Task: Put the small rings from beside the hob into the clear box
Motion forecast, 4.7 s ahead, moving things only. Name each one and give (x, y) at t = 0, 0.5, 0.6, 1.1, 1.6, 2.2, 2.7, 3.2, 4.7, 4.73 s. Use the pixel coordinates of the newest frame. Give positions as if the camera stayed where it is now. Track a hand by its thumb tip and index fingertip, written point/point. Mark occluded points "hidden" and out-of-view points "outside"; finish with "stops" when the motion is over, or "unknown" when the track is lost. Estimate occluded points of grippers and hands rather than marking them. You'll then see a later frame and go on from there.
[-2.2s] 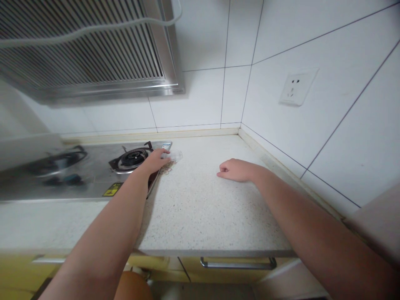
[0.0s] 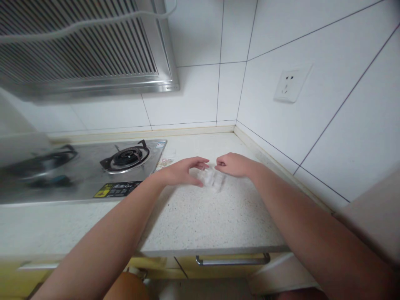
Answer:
clear plastic compartment box: (212, 178) (214, 186) (214, 186) (214, 186) (214, 187) (213, 189) (212, 187) (211, 186) (210, 183) (210, 183)
left hand: (202, 186)/(210, 162) (202, 187)/(210, 173) (201, 181)/(207, 171) (200, 176)/(203, 177) (206, 177)/(203, 182) (205, 178)/(207, 183) (205, 176)/(204, 182) (205, 174)/(205, 179) (198, 171)/(203, 173) (198, 171)/(202, 173)
right hand: (216, 168)/(221, 170) (215, 170)/(220, 172) (215, 170)/(219, 173) (216, 173)/(220, 177) (215, 175)/(216, 179) (214, 178)/(214, 181) (212, 174)/(213, 177) (210, 173)/(210, 176) (210, 172)/(211, 173) (210, 171)/(211, 172)

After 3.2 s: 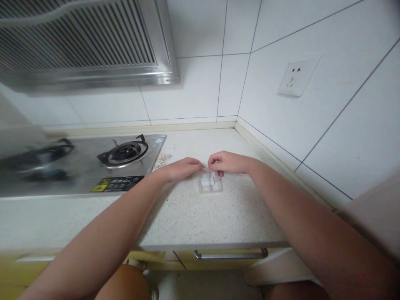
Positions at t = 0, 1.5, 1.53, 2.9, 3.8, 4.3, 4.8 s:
small clear plastic lid: hidden (204, 168) (204, 169) (197, 160) (171, 150) stops
left hand: (205, 170)/(205, 175) (198, 166)/(202, 168) (198, 166)/(202, 169) (192, 162)/(195, 161) (168, 156)/(169, 155) stops
right hand: (210, 169)/(210, 171) (210, 167)/(211, 168) (210, 167)/(211, 168) (216, 168)/(220, 170) stops

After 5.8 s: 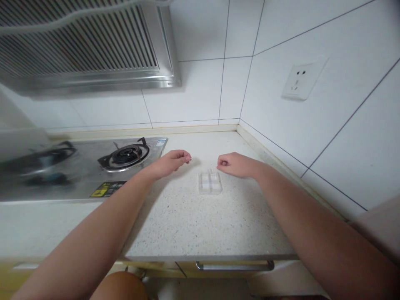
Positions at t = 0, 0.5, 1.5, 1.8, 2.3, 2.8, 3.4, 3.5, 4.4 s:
small ring: (191, 159) (205, 163) (208, 166) (212, 170) (211, 175) hidden hidden hidden hidden
left hand: (191, 158)/(189, 162) (203, 163)/(202, 166) (201, 169)/(202, 172) (201, 167)/(200, 169) (199, 168)/(200, 171) (191, 162)/(192, 162) (163, 153)/(163, 154) (162, 155)/(162, 156) (165, 162)/(162, 162)
right hand: (219, 168)/(221, 169) (207, 165)/(210, 166) (209, 167)/(210, 168) (213, 171)/(214, 172) (215, 175)/(216, 178) (214, 169)/(217, 172) (219, 167)/(221, 171) stops

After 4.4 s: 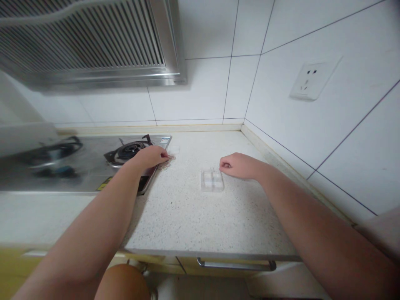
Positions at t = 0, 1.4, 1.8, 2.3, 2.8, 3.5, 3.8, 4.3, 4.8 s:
small ring: (169, 158) (202, 163) (209, 164) (210, 165) (210, 164) (210, 164) (211, 163) stops
left hand: (168, 159)/(166, 160) (200, 163)/(199, 165) (207, 164)/(206, 167) (208, 164)/(207, 167) (207, 165)/(207, 168) (206, 165)/(206, 168) (206, 166)/(206, 169) (208, 164)/(208, 168) (210, 161)/(210, 170)
right hand: (222, 169)/(224, 171) (218, 166)/(217, 167) (212, 165)/(213, 168) (211, 167)/(213, 168) (213, 165)/(213, 166) (213, 163)/(213, 165) (214, 163)/(213, 164) (213, 162)/(213, 162) (213, 162)/(212, 161)

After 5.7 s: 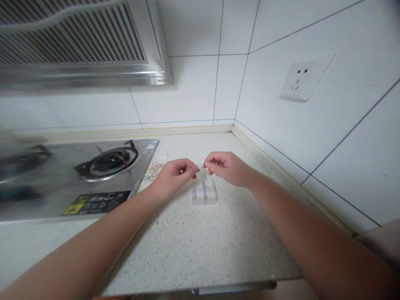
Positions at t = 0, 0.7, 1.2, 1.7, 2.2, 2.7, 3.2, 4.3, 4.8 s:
small ring: (202, 167) (203, 167) (208, 180) (207, 182) hidden hidden hidden hidden hidden
small ring: hidden hidden hidden hidden hidden hidden hidden (162, 165) (173, 163)
left hand: (200, 169)/(197, 176) (201, 172)/(199, 177) (195, 171)/(195, 176) (194, 172)/(195, 177) (181, 163)/(181, 165) (156, 150)/(154, 152) (161, 165)/(160, 164) (159, 165)/(159, 165) (172, 164)/(171, 165)
right hand: (206, 166)/(207, 171) (204, 167)/(205, 169) (213, 181)/(213, 184) (210, 182)/(215, 186) (211, 176)/(213, 180) stops

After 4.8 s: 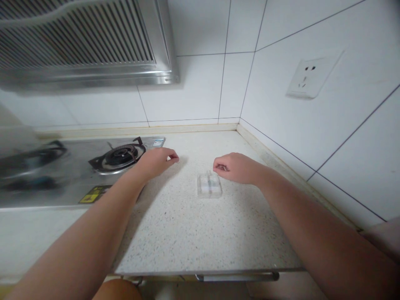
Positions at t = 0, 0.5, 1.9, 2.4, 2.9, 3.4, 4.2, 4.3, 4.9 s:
small ring: (179, 159) (205, 166) (206, 162) stops
left hand: (178, 160)/(176, 161) (203, 167)/(203, 171) (203, 163)/(204, 167) (204, 163)/(206, 169) (205, 163)/(206, 170) (204, 162)/(205, 169) (205, 163)/(206, 170) (205, 162)/(206, 170) (206, 163)/(210, 171)
right hand: (217, 170)/(218, 173) (206, 167)/(208, 170) (209, 163)/(210, 163) (209, 163)/(209, 165) (209, 162)/(209, 166) (210, 164)/(211, 166) (211, 163)/(210, 166) (211, 163)/(210, 165) (209, 163)/(209, 163)

